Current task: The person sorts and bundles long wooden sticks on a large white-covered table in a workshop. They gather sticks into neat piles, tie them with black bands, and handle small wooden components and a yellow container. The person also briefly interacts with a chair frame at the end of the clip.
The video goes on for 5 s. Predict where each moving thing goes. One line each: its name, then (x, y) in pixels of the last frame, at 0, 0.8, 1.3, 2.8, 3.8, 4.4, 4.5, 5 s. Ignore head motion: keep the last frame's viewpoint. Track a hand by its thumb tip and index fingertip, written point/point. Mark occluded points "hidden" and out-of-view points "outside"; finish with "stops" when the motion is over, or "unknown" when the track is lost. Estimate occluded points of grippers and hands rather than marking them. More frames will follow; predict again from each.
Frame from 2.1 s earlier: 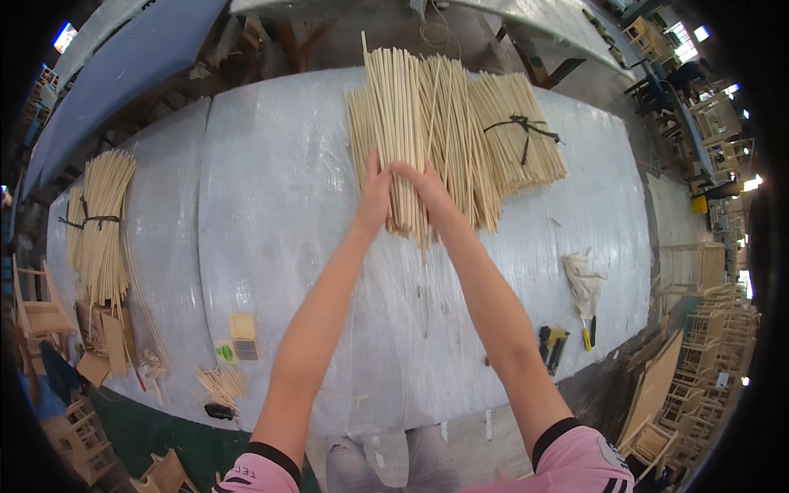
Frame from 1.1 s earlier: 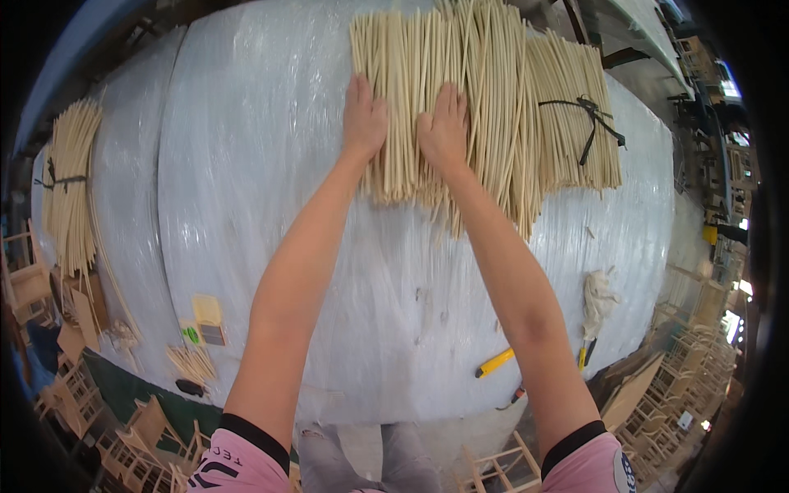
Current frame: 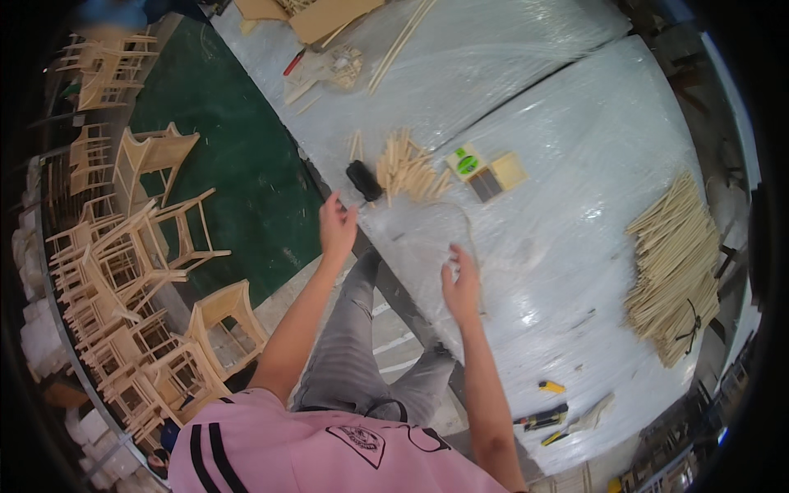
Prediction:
black case: (364, 180) (353, 154) (355, 186) (447, 255) (604, 292) (365, 236) (337, 169) (329, 156)
handful of short wooden sticks: (409, 170) (400, 165) (397, 156) (465, 231) (612, 320) stops
left hand: (356, 210)/(342, 195) (359, 167)/(355, 146) (364, 196)/(362, 179) (442, 266)/(462, 241) (595, 313)/(607, 300) (378, 234)/(378, 222) (352, 171)/(351, 154) (367, 154)/(366, 147)
right hand: (448, 266)/(455, 246) (413, 160)/(454, 171) (385, 174)/(425, 148) (459, 225)/(463, 219) (605, 331)/(602, 328) (412, 210)/(415, 202) (393, 189)/(399, 184) (402, 204)/(401, 197)

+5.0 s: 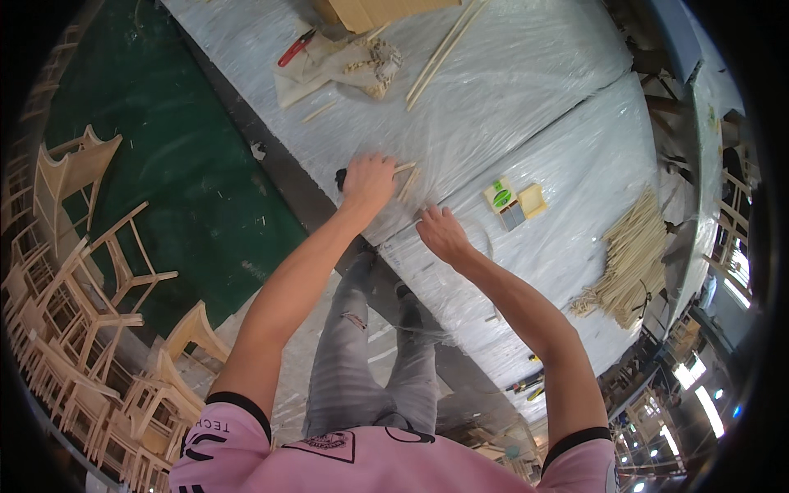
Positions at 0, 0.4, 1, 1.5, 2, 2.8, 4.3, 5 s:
black case: (344, 180) (336, 210) (340, 284) (534, 326) (487, 285) (451, 175) (586, 243) (586, 242)
few short wooden sticks: (404, 173) (350, 190) (322, 235) hidden hidden hidden hidden hidden
small green-labelled box: (499, 195) (499, 195) (499, 195) (499, 195) (499, 195) (487, 193) (592, 266) (596, 263)
yellow hinged plastic box: (521, 208) (521, 208) (521, 208) (521, 208) (521, 208) (513, 214) (588, 268) (592, 273)
left hand: (389, 176)/(387, 167) (346, 206)/(340, 204) (326, 238)/(327, 239) (527, 324)/(528, 313) (485, 279)/(476, 275) (461, 200)/(481, 174) (580, 258)/(594, 253) (576, 257)/(594, 252)
right hand: (427, 230)/(425, 223) (402, 188)/(410, 186) (418, 179)/(427, 173) (539, 306)/(530, 303) (580, 303)/(582, 303) (507, 218)/(521, 204) (598, 268)/(595, 268) (589, 276)/(585, 277)

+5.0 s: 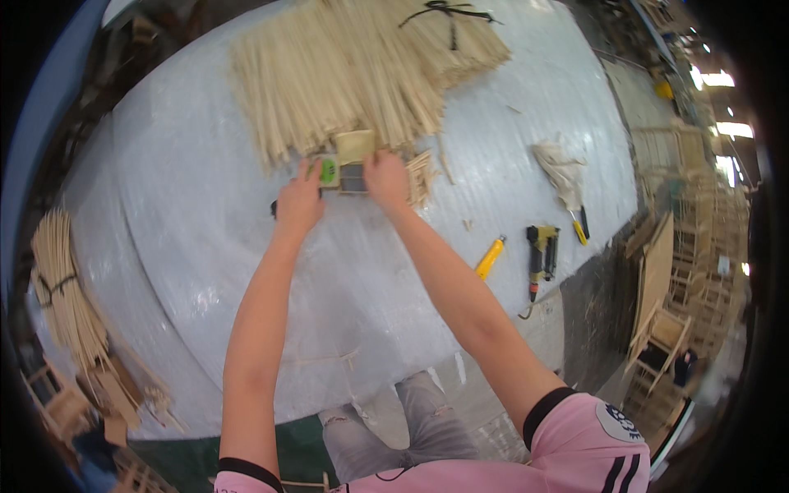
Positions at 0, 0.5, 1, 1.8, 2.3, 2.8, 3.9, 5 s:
black case: (276, 208) (275, 212) (275, 216) (252, 312) stops
yellow hinged plastic box: (355, 163) (360, 154) (390, 171) (305, 317) stops
left hand: (319, 201)/(317, 162) (323, 187)/(326, 156) (309, 198)/(316, 164) (273, 323)/(250, 302) (288, 372)/(274, 353) (286, 378)/(277, 362) (309, 353)/(308, 339) (311, 359)/(311, 347)
right hand: (367, 160)/(376, 162) (371, 156)/(372, 153) (412, 158)/(395, 166) (347, 279)/(352, 263) (373, 250)/(356, 228) (371, 244)/(364, 225) (362, 245)/(365, 236) (366, 249)/(368, 233)

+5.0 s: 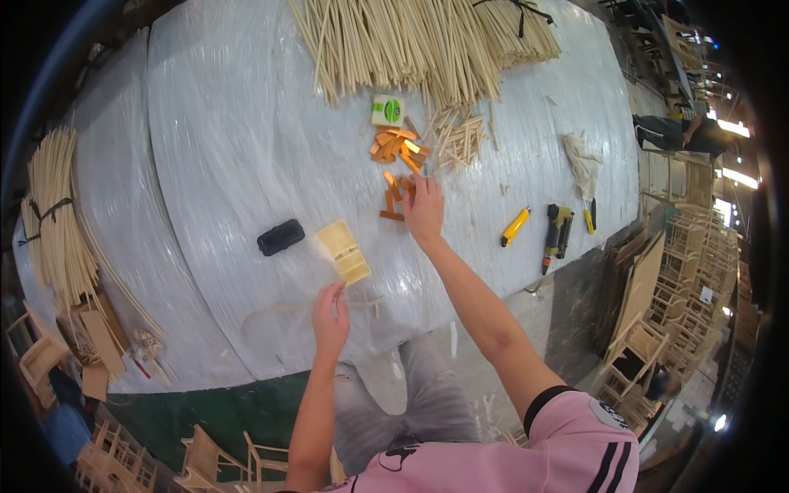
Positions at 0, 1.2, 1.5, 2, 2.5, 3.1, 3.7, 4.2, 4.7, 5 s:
stack of copper staple strips: (407, 186) (409, 190) (397, 235) (379, 283) (362, 297) (371, 297) (356, 278) stops
left hand: (340, 297)/(342, 284) (378, 232)/(378, 224) (387, 226)/(394, 225) (370, 272)/(386, 272) (357, 285)/(368, 282) (356, 286)/(361, 280) (333, 293)/(340, 284) (351, 288)/(342, 277) (352, 278)/(343, 276) (353, 277)/(343, 278)
right hand: (408, 192)/(414, 176) (406, 200)/(408, 189) (395, 247)/(393, 225) (385, 306)/(363, 254) (373, 292)/(359, 254) (370, 298)/(364, 285) (373, 276)/(364, 270) (371, 273)/(364, 267) (376, 281)/(364, 274) (379, 250)/(374, 239)

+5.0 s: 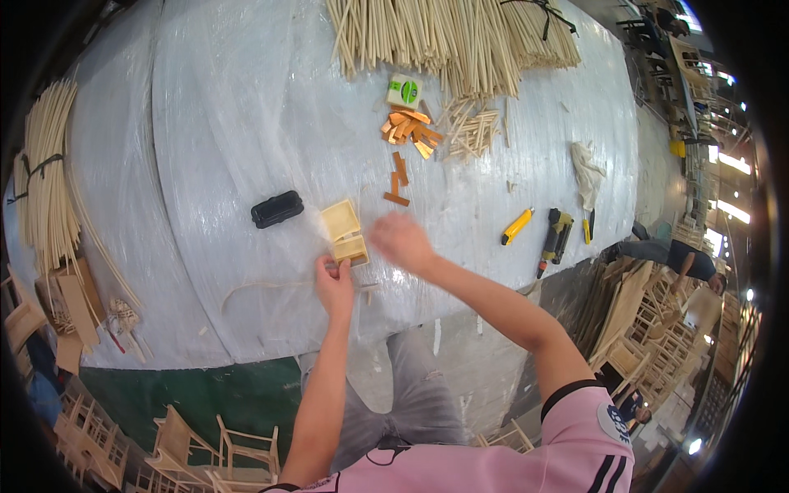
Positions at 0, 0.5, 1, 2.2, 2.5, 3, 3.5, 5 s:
stack of copper staple strips: (425, 142) (424, 142) (425, 138) (410, 219) (393, 233) (371, 266) (358, 307) (382, 258)
left hand: (346, 261)/(336, 261) (334, 270)/(326, 266) (317, 280)/(314, 269) (402, 208)/(416, 204) (384, 226)/(397, 223) (362, 255)/(376, 251) (361, 313)/(367, 303) (347, 276)/(344, 251)
right hand: (378, 235)/(374, 222) (424, 150)/(431, 137) (432, 145)/(434, 139) (419, 222)/(410, 224) (401, 245)/(398, 198) (375, 279)/(361, 241) (371, 309)/(360, 306) (389, 263)/(385, 254)

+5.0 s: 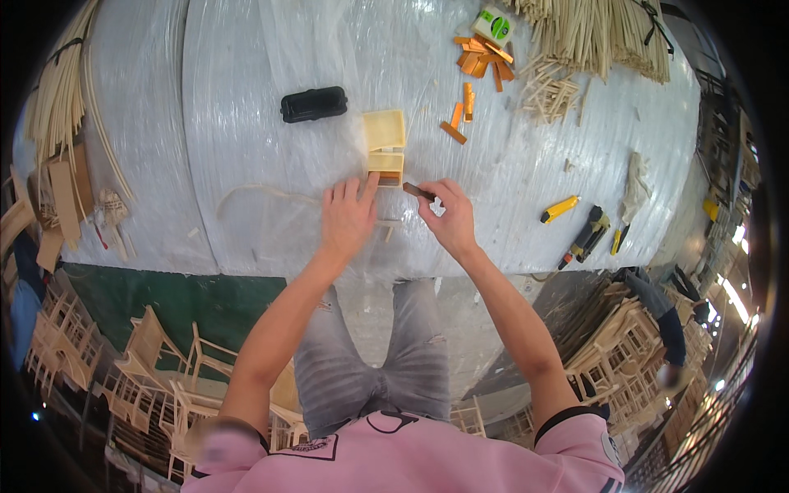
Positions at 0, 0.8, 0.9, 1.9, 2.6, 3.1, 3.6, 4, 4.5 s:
yellow hinged plastic box: (385, 149) (385, 151) (385, 152) (392, 166) (386, 155) (386, 154) (384, 156) (390, 161) (390, 161)
stack of copper staple strips: (419, 192) (410, 194) (404, 201) (379, 221) (386, 215) stops
right hand: (423, 200)/(423, 189) (413, 203)/(412, 192) (410, 205)/(408, 194) (391, 228)/(390, 224) (398, 222)/(398, 218) (392, 221)/(390, 216) stops

